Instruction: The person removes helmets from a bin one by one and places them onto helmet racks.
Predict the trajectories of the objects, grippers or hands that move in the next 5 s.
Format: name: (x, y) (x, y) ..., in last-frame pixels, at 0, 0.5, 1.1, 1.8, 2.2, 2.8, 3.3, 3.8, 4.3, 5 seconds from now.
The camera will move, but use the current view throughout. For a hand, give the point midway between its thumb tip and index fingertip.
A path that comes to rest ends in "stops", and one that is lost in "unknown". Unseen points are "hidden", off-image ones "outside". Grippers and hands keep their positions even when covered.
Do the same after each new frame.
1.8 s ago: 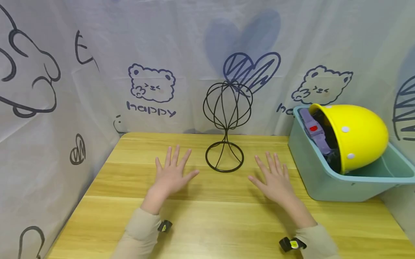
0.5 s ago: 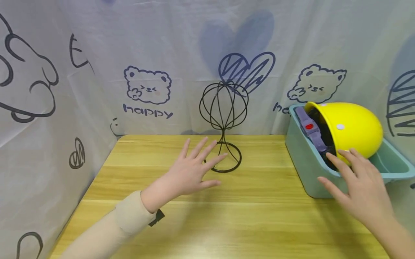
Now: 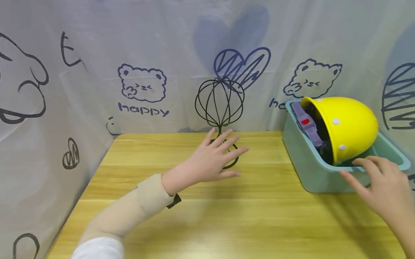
yellow hard hat: (338, 129) (338, 129) (338, 129) (338, 129) (338, 129) (338, 129) (340, 130) (344, 131) (341, 129) (344, 117)
left hand: (241, 159) (257, 154) (280, 139) (289, 123) (298, 120) (306, 120) (310, 122) (320, 127) (322, 132) (327, 126)

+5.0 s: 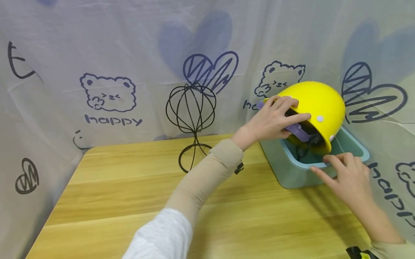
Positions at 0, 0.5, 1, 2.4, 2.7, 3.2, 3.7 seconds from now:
yellow hard hat: (308, 116) (305, 109) (300, 99) (276, 79) (269, 80) (260, 76) (247, 69)
left hand: (294, 125) (291, 121) (285, 114) (258, 98) (249, 95) (241, 93) (231, 88)

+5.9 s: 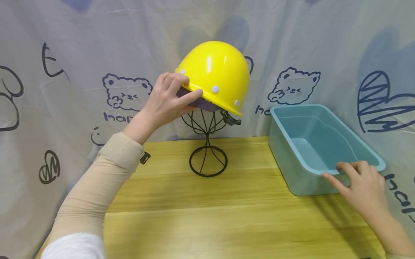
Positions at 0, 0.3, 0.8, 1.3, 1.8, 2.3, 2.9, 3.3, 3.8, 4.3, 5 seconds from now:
yellow hard hat: (213, 78) (211, 80) (208, 86) (209, 96) (208, 99) (208, 100) (207, 102) stops
left hand: (199, 101) (197, 105) (194, 113) (194, 122) (192, 127) (191, 131) (187, 140) (186, 144) (187, 146) (188, 148) (182, 145)

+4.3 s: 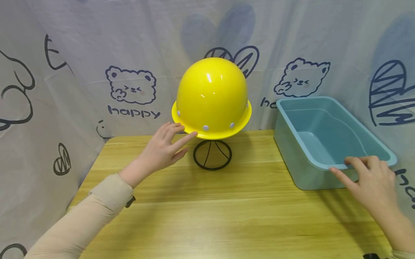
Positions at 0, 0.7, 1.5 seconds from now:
left hand: (192, 142) (186, 139) (165, 133)
right hand: (330, 165) (330, 166) (330, 147)

